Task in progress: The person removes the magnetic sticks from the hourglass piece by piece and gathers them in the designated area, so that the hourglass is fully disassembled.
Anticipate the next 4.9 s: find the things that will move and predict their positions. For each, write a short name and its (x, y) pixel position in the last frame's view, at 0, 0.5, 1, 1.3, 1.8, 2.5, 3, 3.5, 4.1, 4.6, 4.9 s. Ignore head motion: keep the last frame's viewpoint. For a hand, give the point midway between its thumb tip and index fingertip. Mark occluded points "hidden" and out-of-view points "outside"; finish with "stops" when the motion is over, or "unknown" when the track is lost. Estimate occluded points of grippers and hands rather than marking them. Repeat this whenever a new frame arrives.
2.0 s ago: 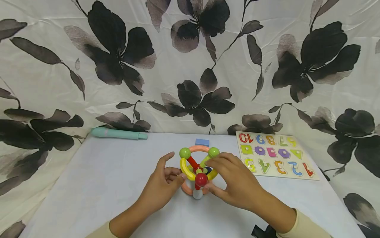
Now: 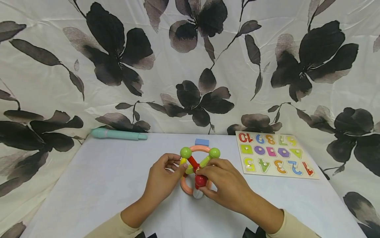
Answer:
yellow curved magnetic stick: (182, 162) (181, 163) (177, 162) (164, 165) (145, 170) (119, 175) (113, 178) stops
left hand: (179, 162) (179, 162) (174, 161) (162, 158) (144, 159) (119, 165) (112, 168) (111, 168) (147, 152) (182, 157) (181, 158)

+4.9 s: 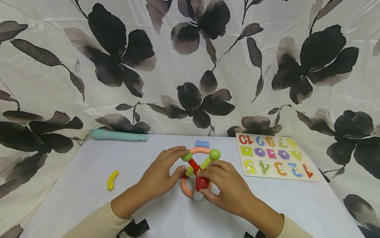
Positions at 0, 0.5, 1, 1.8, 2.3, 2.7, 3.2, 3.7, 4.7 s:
red magnetic ball: (202, 182) (209, 178) (214, 171) (217, 164) (217, 164) (217, 164) (220, 166) (228, 159) (228, 147)
light green straight magnetic stick: hidden (202, 173) (205, 171) (207, 168) stops
yellow curved magnetic stick: hidden (215, 156) (211, 152) (208, 149) stops
green magnetic ball: (187, 156) (184, 161) (183, 170) (190, 176) stops
left hand: (182, 160) (178, 165) (177, 172) (180, 172) (188, 146) stops
right hand: (194, 182) (200, 178) (209, 172) (214, 164) (208, 164) (207, 163) (210, 164) (218, 158) (221, 147)

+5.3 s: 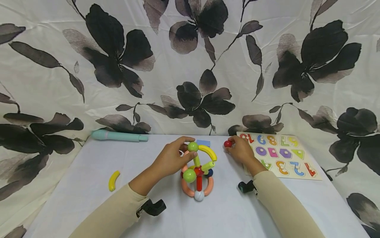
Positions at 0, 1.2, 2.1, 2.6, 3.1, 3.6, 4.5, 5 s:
light green straight magnetic stick: (208, 166) (208, 166) (209, 167) (213, 170) (234, 174) (249, 177) (250, 191) (249, 193)
right hand: (222, 144) (204, 166) (198, 169) (202, 171) (222, 176) (240, 182) (241, 191) (240, 184)

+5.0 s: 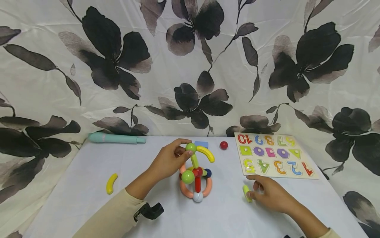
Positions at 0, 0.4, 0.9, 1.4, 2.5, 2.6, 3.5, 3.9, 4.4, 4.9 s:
yellow curved magnetic stick: (207, 152) (207, 152) (207, 152) (207, 152) (201, 149) (199, 149) (189, 151) (189, 151) hidden hidden
green magnetic ball: (188, 177) (188, 177) (188, 177) (188, 177) (205, 175) (207, 173) (215, 161) stops
left hand: (187, 148) (187, 147) (188, 147) (187, 147) (179, 151) (179, 152) (174, 163) (176, 159) (180, 158) (179, 159)
right hand: (238, 185) (207, 182) (184, 180) (180, 176) (198, 169) (200, 168) (211, 160) stops

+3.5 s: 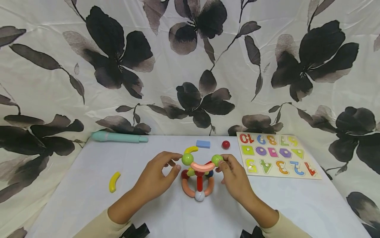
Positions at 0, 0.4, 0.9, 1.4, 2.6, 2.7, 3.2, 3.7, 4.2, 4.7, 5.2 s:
yellow curved magnetic stick: (191, 149) (192, 150) hidden hidden (141, 168) (137, 170) (116, 174) (108, 180) stops
left hand: (176, 162) (178, 157) (182, 157) (181, 158) (140, 159) (136, 159) (118, 162) (108, 167) (108, 171) (109, 166) (158, 158)

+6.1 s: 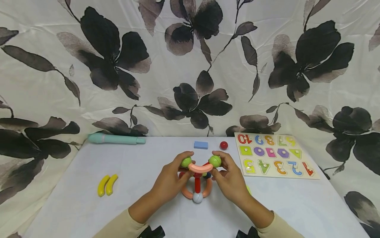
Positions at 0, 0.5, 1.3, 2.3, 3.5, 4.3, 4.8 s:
green magnetic ball: (215, 161) (216, 162) (221, 160) (235, 142) (232, 146) stops
left hand: (189, 163) (189, 163) (188, 162) (187, 159) (187, 159) (186, 156) (178, 155)
right hand: (205, 160) (205, 162) (210, 159) (229, 141) (226, 143) (201, 150) (179, 158)

